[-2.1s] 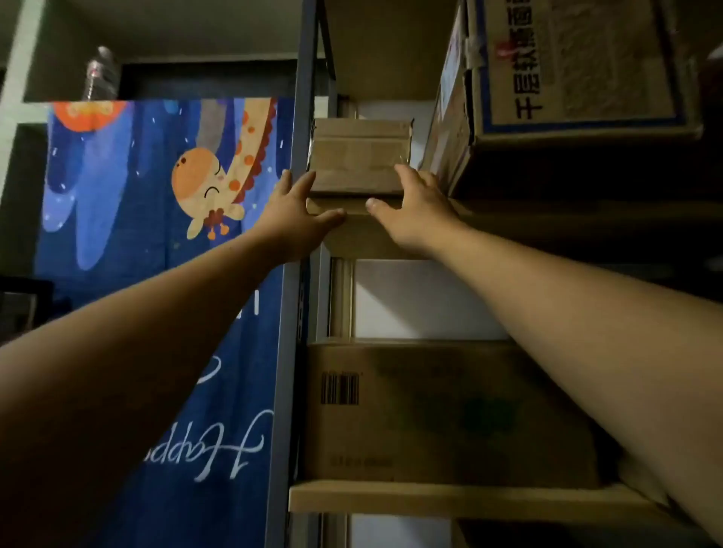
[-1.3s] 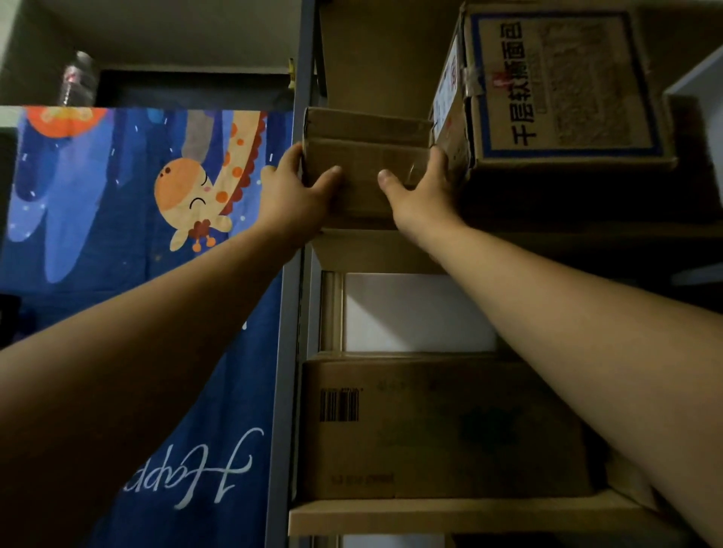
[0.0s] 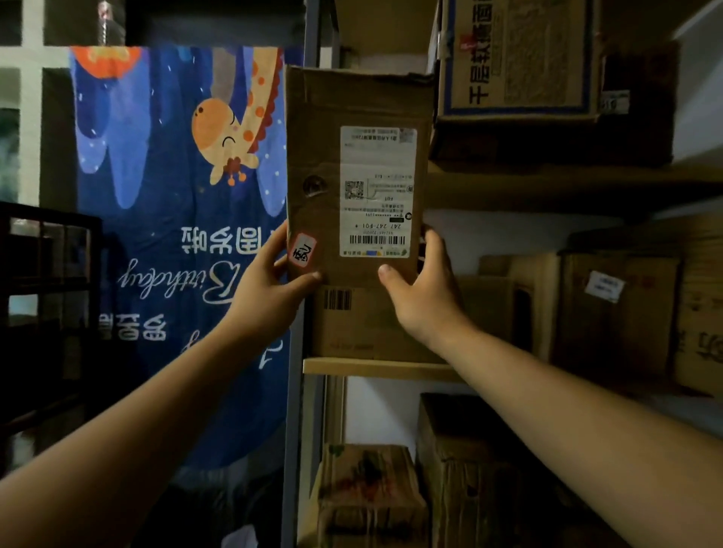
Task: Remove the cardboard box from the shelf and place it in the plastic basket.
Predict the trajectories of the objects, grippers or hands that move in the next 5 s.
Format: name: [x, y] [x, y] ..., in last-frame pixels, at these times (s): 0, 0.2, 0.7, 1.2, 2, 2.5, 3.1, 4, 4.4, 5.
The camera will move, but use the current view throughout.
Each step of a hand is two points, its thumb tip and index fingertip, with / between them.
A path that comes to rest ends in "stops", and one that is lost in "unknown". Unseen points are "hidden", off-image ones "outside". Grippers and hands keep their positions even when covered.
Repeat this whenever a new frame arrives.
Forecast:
small plain cardboard box: [358, 179] [342, 223] [329, 263] [339, 140] [360, 112] [359, 119] stops
long cardboard box with blue print: [515, 59] [515, 59] [515, 59] [515, 59] [515, 59] [515, 59] [515, 59] [533, 45] [553, 30] [580, 90]
left hand: [316, 272]/[306, 220] [304, 315]/[289, 263] [291, 349]/[279, 295] [304, 193]/[288, 166] [327, 140]/[319, 114] [342, 187]/[335, 133] [367, 165]/[347, 116] [488, 95]/[464, 86] [483, 98]/[447, 73] [492, 135]/[463, 89]
right hand: [383, 262]/[408, 221] [368, 308]/[399, 264] [354, 340]/[392, 296] [364, 189]/[396, 155] [374, 144]/[385, 108] [371, 181]/[378, 130] [396, 157]/[406, 114] [559, 97]/[617, 58] [589, 110]/[667, 48] [669, 81]/outside

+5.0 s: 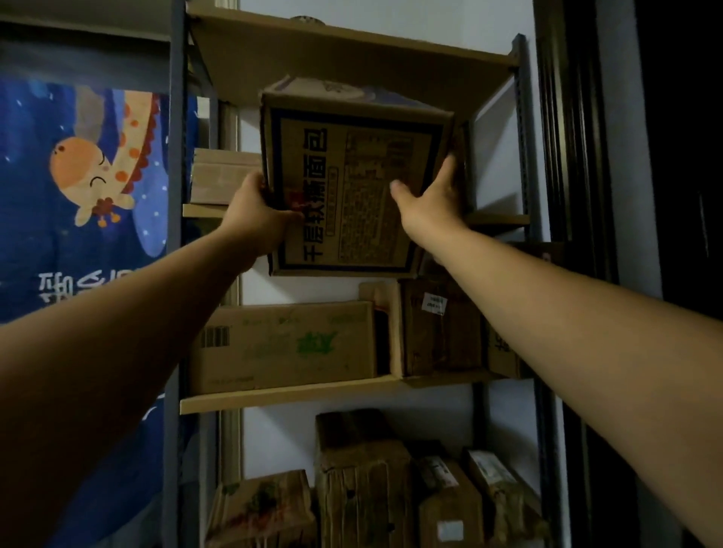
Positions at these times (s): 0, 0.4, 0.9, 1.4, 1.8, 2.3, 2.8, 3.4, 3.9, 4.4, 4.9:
long cardboard box with blue print: [355, 181] [372, 184] [384, 222] [379, 210] [377, 200] [354, 203] [329, 177] [344, 185] [267, 247] outside outside
left hand: [300, 209]/[281, 173] [301, 136]/[310, 185] [337, 307]/[330, 297] [299, 328]/[287, 315] [289, 322]/[296, 339] [306, 309]/[252, 305] [300, 328]/[263, 319] [262, 361]/[241, 305] [149, 440]/[73, 380] outside outside
right hand: [400, 180]/[455, 152] [415, 194]/[455, 180] [434, 281]/[457, 274] [445, 318]/[468, 304] [465, 298]/[478, 284] [425, 289]/[438, 278] [414, 302]/[414, 260] [442, 325]/[439, 277] [371, 388]/[370, 337] outside outside

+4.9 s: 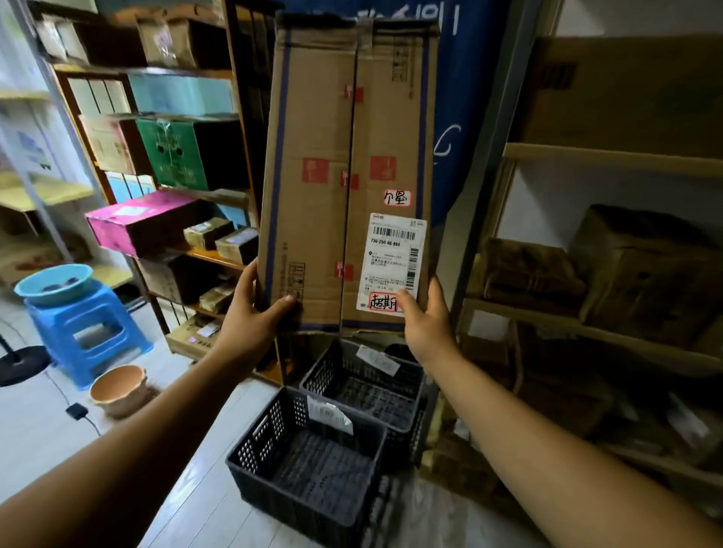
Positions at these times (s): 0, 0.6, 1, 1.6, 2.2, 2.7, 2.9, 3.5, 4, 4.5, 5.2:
long cardboard box with blue print: [349, 179] [338, 230] [318, 251] [308, 269] [274, 283] [285, 279] [302, 282] [350, 311] [358, 356] [358, 378] [361, 384]
left hand: [291, 298]/[267, 254] [294, 287]/[286, 265] [263, 290]/[264, 274] [232, 284]/[244, 263] [195, 279]/[209, 256] [221, 267]/[224, 249] [248, 266]/[243, 260] [313, 310]/[307, 296] [324, 357]/[321, 344] [327, 380]/[326, 371] [331, 389]/[330, 378]
right hand: [399, 289]/[408, 270] [359, 294]/[375, 287] [327, 292]/[355, 288] [352, 264]/[392, 261] [353, 272]/[381, 268] [354, 293]/[380, 298] [367, 302]/[388, 307] [392, 334]/[415, 330] [393, 378]/[409, 375] [391, 401]/[405, 395] [381, 407]/[397, 406]

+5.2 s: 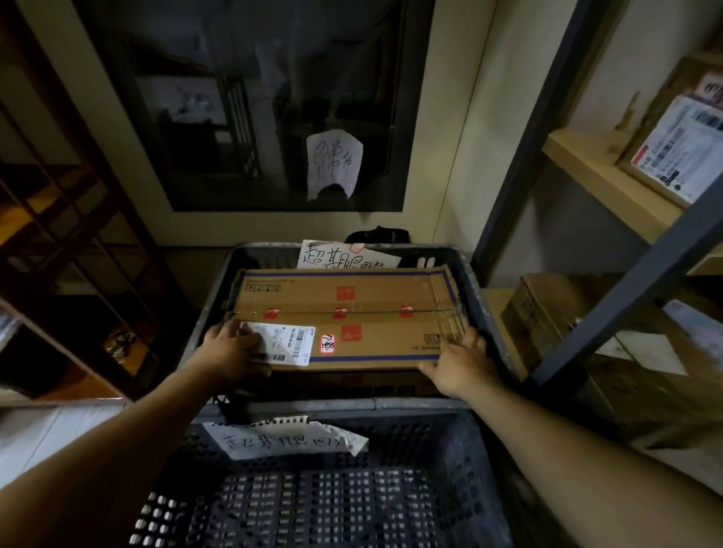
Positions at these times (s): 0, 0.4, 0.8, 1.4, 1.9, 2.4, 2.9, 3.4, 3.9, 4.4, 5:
left hand: [272, 365]/[260, 337] [274, 360]/[257, 323] [260, 321]/[236, 285] unknown
right hand: [419, 357]/[447, 339] [419, 352]/[446, 329] [426, 315]/[453, 296] unknown

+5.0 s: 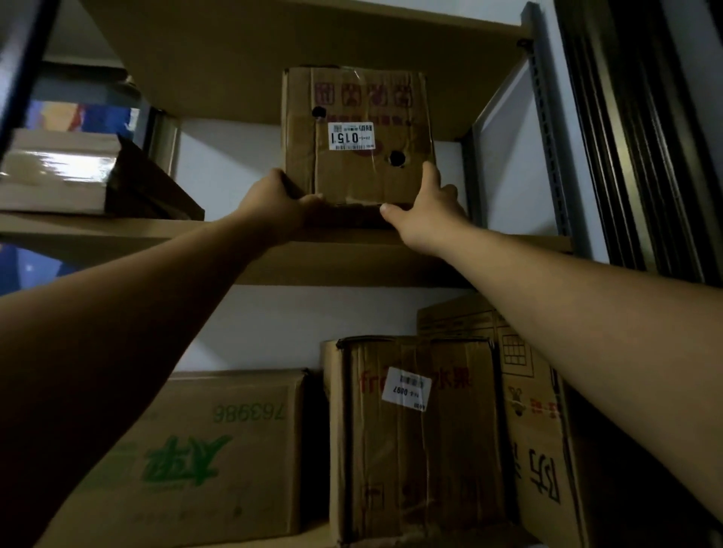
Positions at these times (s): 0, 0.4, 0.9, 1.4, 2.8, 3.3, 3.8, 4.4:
brown fruit box with holes: [357, 145] [294, 93] outside outside [42, 471] outside hidden hidden
left hand: [323, 189]/[304, 184] [244, 161]/[224, 139] [202, 58]/outside outside unknown
right hand: [386, 198]/[432, 155] [333, 156]/[393, 106] [340, 57]/outside outside [280, 485]/[275, 412] unknown

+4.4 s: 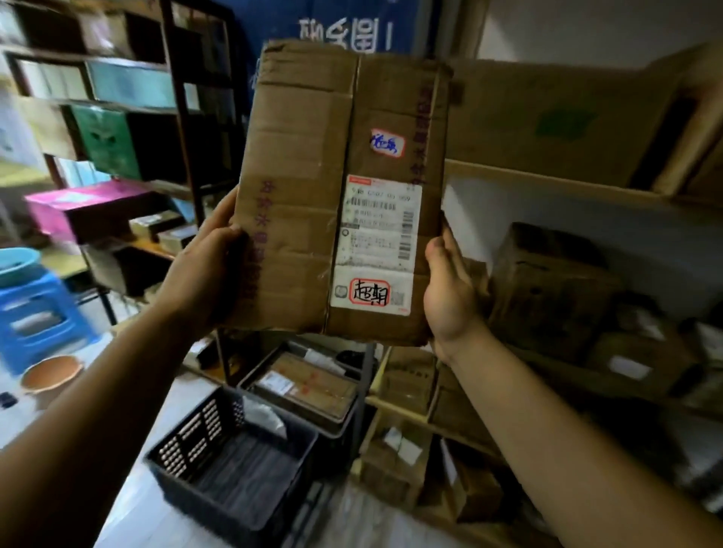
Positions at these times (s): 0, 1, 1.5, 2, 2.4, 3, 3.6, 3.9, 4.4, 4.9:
brown fruit box with holes: [339, 194] [249, 267] [218, 325] [210, 396] [211, 420] [210, 443] [207, 445] [202, 442] [198, 437] [198, 437]
left hand: [241, 241]/[259, 183] [214, 278]/[214, 263] [188, 328]/[197, 317] [186, 398]/[192, 386] [188, 428]/[194, 415] [186, 460]/[197, 428] [185, 466]/[201, 437] [181, 465]/[199, 435] [186, 439]/[194, 416] [150, 383]/[169, 361]
right hand: [430, 238]/[427, 216] [285, 277]/[293, 271] [236, 344]/[256, 340] [226, 415]/[244, 410] [224, 441]/[242, 435] [217, 465]/[235, 455] [210, 468]/[231, 457] [207, 467]/[227, 456] [204, 440]/[227, 437] [178, 384]/[210, 383]

